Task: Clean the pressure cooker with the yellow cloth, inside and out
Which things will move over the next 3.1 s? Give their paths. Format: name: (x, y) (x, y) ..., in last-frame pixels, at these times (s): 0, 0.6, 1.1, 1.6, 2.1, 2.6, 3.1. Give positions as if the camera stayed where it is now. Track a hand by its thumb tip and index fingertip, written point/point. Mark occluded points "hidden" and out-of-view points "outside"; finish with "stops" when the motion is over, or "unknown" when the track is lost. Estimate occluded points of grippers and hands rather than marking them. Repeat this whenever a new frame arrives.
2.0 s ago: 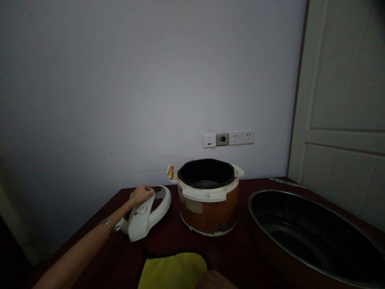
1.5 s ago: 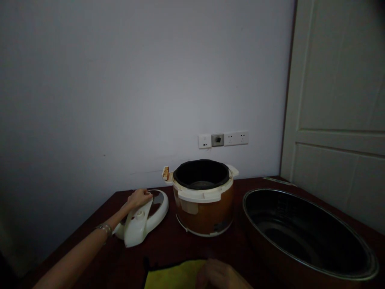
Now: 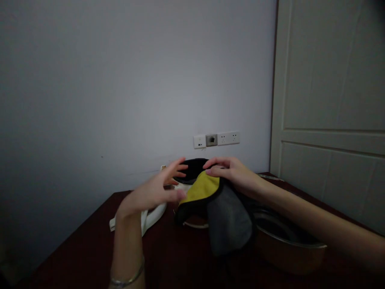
yellow and grey cloth: (214, 205) (189, 201) (172, 260) (188, 276) (210, 281) (229, 177) (235, 154)
left hand: (185, 189)/(186, 159) (175, 177)/(182, 173) (168, 215)/(183, 232) (158, 225)/(160, 254) (185, 254)/(208, 261) (150, 163)/(153, 160) (159, 169)/(163, 167)
right hand: (204, 172)/(203, 170) (215, 206)/(202, 184) (202, 237)/(193, 222) (202, 281)/(200, 273) (205, 257)/(206, 246) (224, 172)/(221, 162) (233, 148)/(232, 146)

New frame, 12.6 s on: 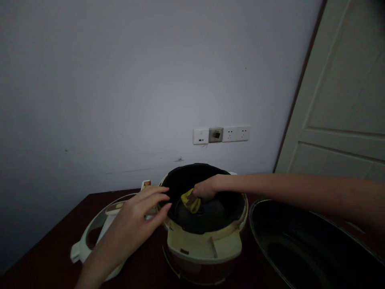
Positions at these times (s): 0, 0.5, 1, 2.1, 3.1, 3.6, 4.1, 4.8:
yellow and grey cloth: (191, 201) (200, 208) (182, 208) (196, 209) (182, 205) (197, 223) (228, 208) (185, 170)
left hand: (153, 203)/(153, 191) (166, 223)/(176, 215) (170, 215)/(176, 219) stops
right hand: (203, 200)/(190, 206) (212, 206)/(200, 214) (191, 204)/(180, 215) (210, 206)/(193, 211) (193, 200)/(178, 204) (209, 225)/(209, 235) (229, 214)/(230, 219) (192, 183)/(195, 184)

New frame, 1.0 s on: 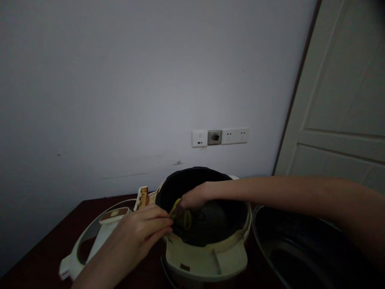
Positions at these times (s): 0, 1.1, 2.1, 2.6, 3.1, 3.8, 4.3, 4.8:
yellow and grey cloth: (182, 215) (197, 216) (182, 212) (198, 231) (230, 214) (185, 174) (217, 194) (209, 203)
right hand: (191, 210)/(179, 222) (211, 212)/(194, 218) (194, 206)/(178, 211) (210, 234)/(211, 246) (231, 220)/(232, 227) (191, 187)/(195, 189) (222, 203)/(226, 203) (180, 228)/(187, 234)

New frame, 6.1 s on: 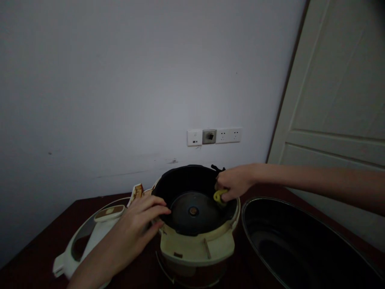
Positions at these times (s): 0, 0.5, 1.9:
yellow and grey cloth: (220, 191) (215, 186) (170, 207)
left hand: (162, 219)/(170, 214) (179, 233)/(186, 227) (160, 226)/(160, 186)
right hand: (223, 200)/(228, 197) (220, 188)/(220, 185) (162, 195)/(161, 202)

